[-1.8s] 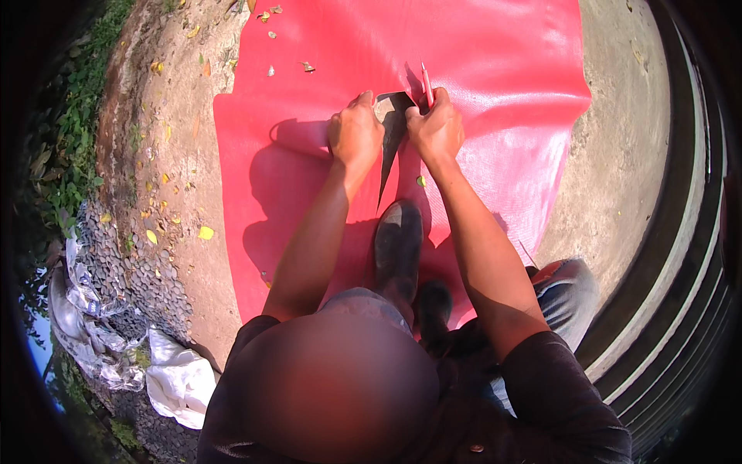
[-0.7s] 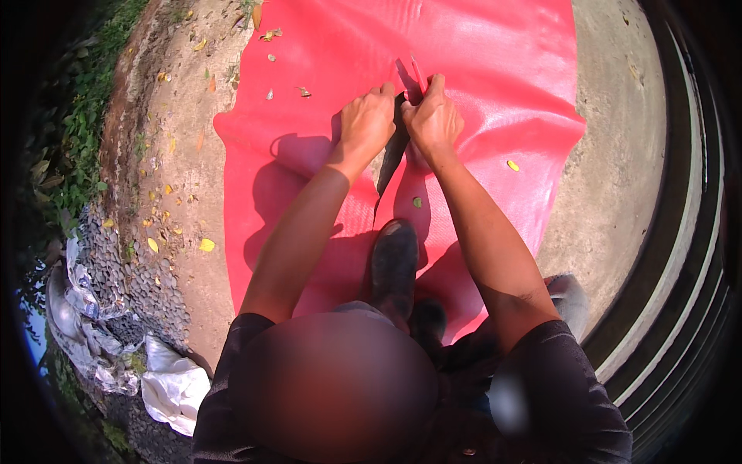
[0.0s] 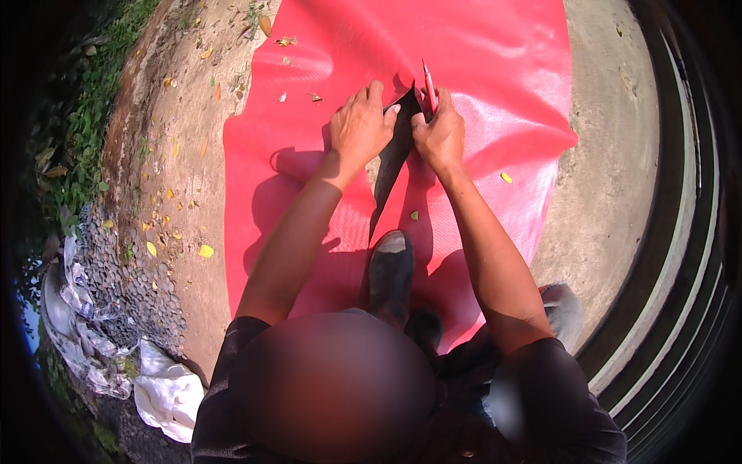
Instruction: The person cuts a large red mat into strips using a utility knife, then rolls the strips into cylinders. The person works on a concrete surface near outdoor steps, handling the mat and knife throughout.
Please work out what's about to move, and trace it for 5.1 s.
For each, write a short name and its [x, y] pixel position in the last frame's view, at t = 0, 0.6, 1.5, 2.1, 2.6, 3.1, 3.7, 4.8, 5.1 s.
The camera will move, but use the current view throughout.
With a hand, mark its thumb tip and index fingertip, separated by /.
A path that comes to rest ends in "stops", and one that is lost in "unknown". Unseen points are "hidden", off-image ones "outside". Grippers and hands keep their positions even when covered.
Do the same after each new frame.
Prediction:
red utility knife: [430, 88] [443, 91] [428, 53] [446, 46] [481, 55] [523, 92] [485, 118] [531, 42] outside
red mat with grey backing: [388, 151] [390, 151] [390, 135] [388, 131] [342, 139] [338, 47] [373, 64] [396, 42] [396, 42]
left hand: [381, 107]/[377, 88] [390, 81]/[389, 59] [382, 88]/[380, 84] [363, 87]/[364, 83] [335, 89]/[333, 89] [302, 81]/[300, 82] [371, 105]/[354, 73] [385, 19]/outside [383, 25]/[366, 1]
right hand: [421, 113]/[429, 94] [430, 118]/[438, 100] [420, 79]/[444, 60] [438, 63]/[449, 64] [462, 67]/[475, 74] [498, 93]/[507, 96] [484, 127]/[489, 114] [534, 47]/[529, 44] outside

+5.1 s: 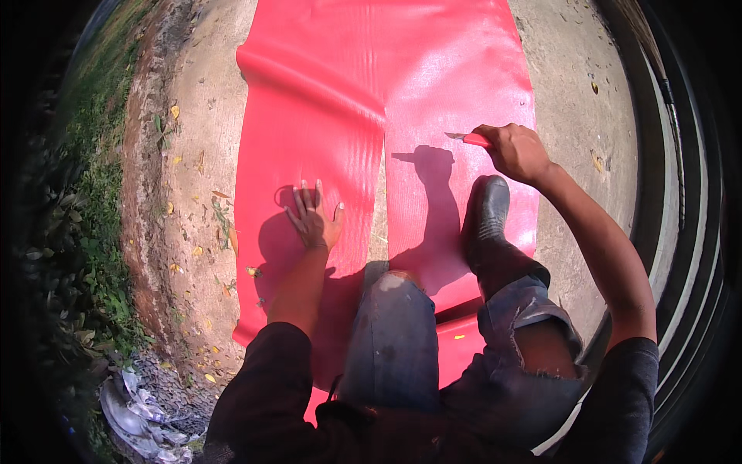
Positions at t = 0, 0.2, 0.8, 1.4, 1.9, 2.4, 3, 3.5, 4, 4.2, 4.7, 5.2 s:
red utility knife: [474, 139] [457, 122] [412, 108] [402, 86] [403, 80] [396, 81] [404, 76] [399, 75] [395, 63] [395, 62] [404, 58] [608, 256]
red mat with grey backing: [359, 186] [359, 186] [353, 165] [373, 149] [373, 149] [372, 150] [376, 149] [375, 151] [371, 148] [368, 142] [362, 131] [340, 104]
left hand: [338, 205]/[315, 180] [335, 213]/[313, 188] [358, 111]/[353, 128] [359, 98]/[363, 108] [363, 99]/[367, 110] [356, 93]/[357, 106] [354, 87]/[354, 105] [356, 82]/[361, 98] [356, 86]/[352, 97] [353, 82]/[359, 94] [354, 80]/[357, 93] [339, 85]/[342, 107]
right hand: [488, 144]/[479, 135] [463, 128]/[455, 121] [407, 119]/[418, 109] [397, 103]/[411, 90] [398, 93]/[407, 90] [393, 91]/[401, 93] [392, 92]/[404, 97] [386, 90]/[404, 93] [386, 77]/[402, 77] [383, 74]/[400, 74] [398, 67]/[412, 72] [599, 258]/[599, 271]

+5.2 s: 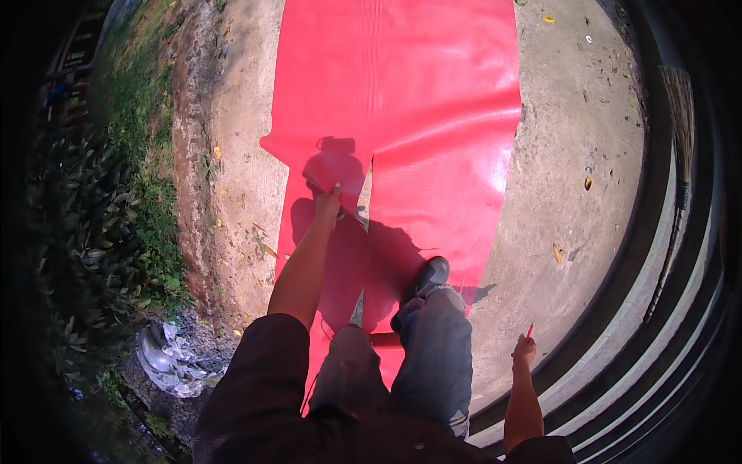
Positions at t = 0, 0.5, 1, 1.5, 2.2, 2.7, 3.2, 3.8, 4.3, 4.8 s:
red utility knife: [529, 334] [506, 293] [474, 239] [432, 179] [402, 162] [396, 150] [401, 46] [246, 115] outside outside
red mat with grey backing: [348, 168] [346, 160] [329, 154] [319, 139] [300, 109] [250, 82] [229, 83] outside [174, 7] [109, 69]
left hand: [338, 180]/[341, 194] [344, 180]/[345, 198] [335, 183]/[339, 199] [311, 219]/[319, 238] [332, 233]/[328, 261] [261, 138]/[244, 132] [243, 181]/[232, 173] outside outside/[191, 1] [137, 21]/[140, 29]
right hand: [519, 333]/[517, 341] [495, 358]/[497, 367] [527, 295]/[531, 307] [393, 127]/[396, 144] [333, 105]/[342, 108] [294, 64]/[287, 79] outside unknown

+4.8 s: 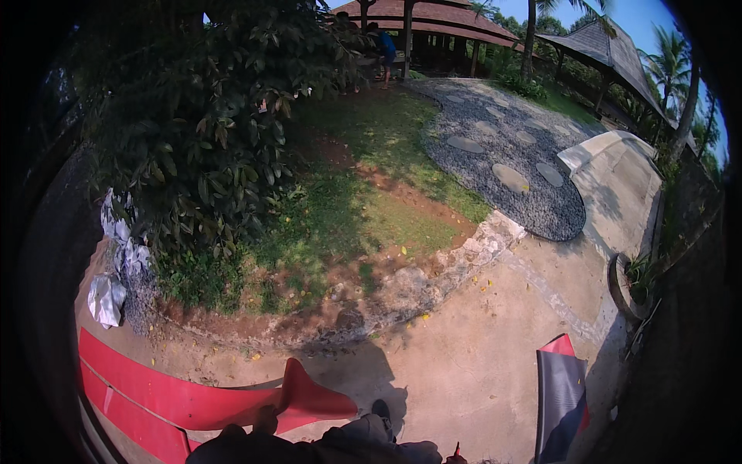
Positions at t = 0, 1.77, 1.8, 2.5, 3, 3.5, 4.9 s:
red utility knife: [457, 451] [282, 282] stops
red mat with grey backing: [249, 404] [213, 407] [216, 414] [224, 419] [284, 391] [309, 387] [308, 400]
left hand: [279, 412]/[276, 410] outside outside [356, 416]/[334, 419] [381, 379]/[387, 387] [384, 373]/[391, 380] [387, 384]/[383, 394]
right hand: [450, 454]/[448, 455] [278, 357]/[271, 359] [274, 358]/[267, 361] [291, 383]/[289, 382] [351, 312]/[340, 301] [388, 356]/[372, 362] [378, 364]/[361, 371]

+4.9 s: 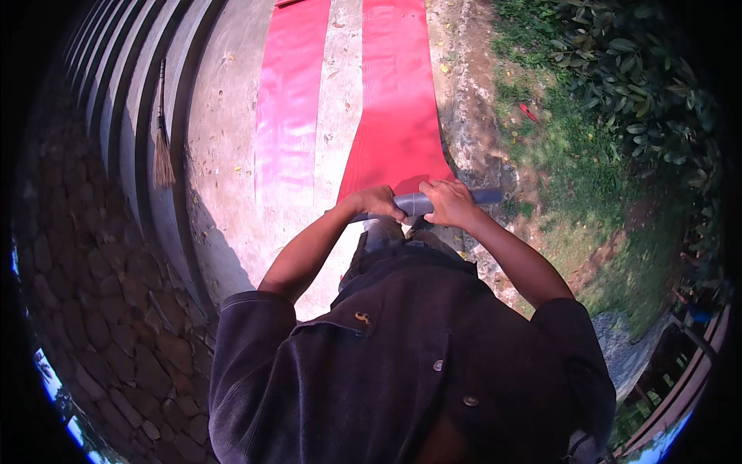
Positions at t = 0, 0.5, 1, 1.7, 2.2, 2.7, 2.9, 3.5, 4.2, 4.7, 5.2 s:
red mat with grey backing: [398, 128] [417, 107] [438, 85] [452, 80] [460, 96] [460, 111] [452, 106] [434, 126] [435, 137] [445, 125] [442, 128]
left hand: [404, 224]/[393, 213] [400, 229]/[397, 217] [398, 218]/[396, 199] [413, 215]/[417, 186] [437, 223]/[442, 198] [409, 236]/[414, 215] [412, 227]/[415, 204] [405, 249]/[410, 226] [416, 237]/[420, 219] [410, 211]/[410, 197] [408, 215]/[410, 199]
right hand: [431, 218]/[427, 196] [431, 221]/[436, 207] [429, 204]/[427, 192] [432, 215]/[426, 196] [436, 225]/[432, 214] [442, 216]/[446, 207] [455, 245]/[452, 231] [444, 249]/[442, 223] [449, 254]/[445, 234] [543, 189]/[507, 170] [495, 196]/[502, 166]

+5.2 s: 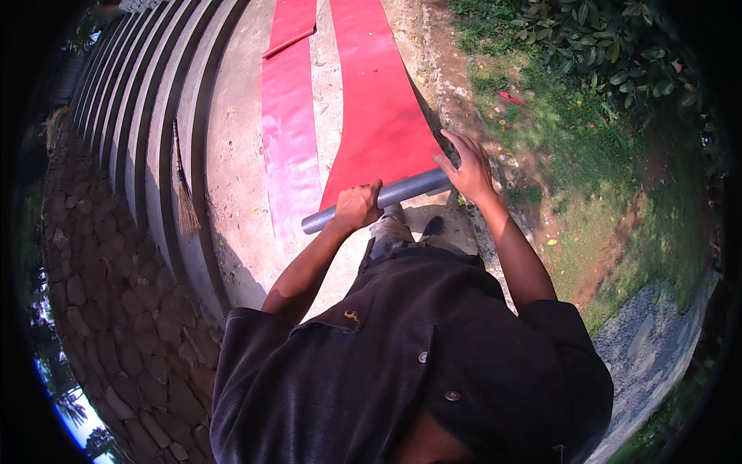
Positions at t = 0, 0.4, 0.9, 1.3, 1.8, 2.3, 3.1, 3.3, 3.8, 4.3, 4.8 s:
red mat with grey backing: [380, 116] [383, 123] [390, 124] [380, 120] [381, 108] [374, 104] [367, 95] [367, 99] [359, 117] [343, 193] [343, 235]
left hand: [378, 205]/[378, 190] [395, 219]/[393, 198] [382, 231]/[382, 212] [384, 241]/[383, 218] [378, 229]/[385, 207] [397, 228]/[397, 206] [401, 224]/[401, 208] [404, 233]/[405, 220] [405, 246]/[406, 226] [396, 305]/[399, 284] [405, 338]/[405, 320]
right hand: [442, 159]/[443, 131] [438, 224]/[430, 207] [428, 230]/[428, 217] [431, 237]/[427, 224] [429, 234]/[425, 222] [434, 233]/[432, 219] [418, 228]/[407, 208] [415, 236]/[402, 216] [426, 243]/[413, 221] [431, 287]/[422, 267] [432, 322]/[423, 303]

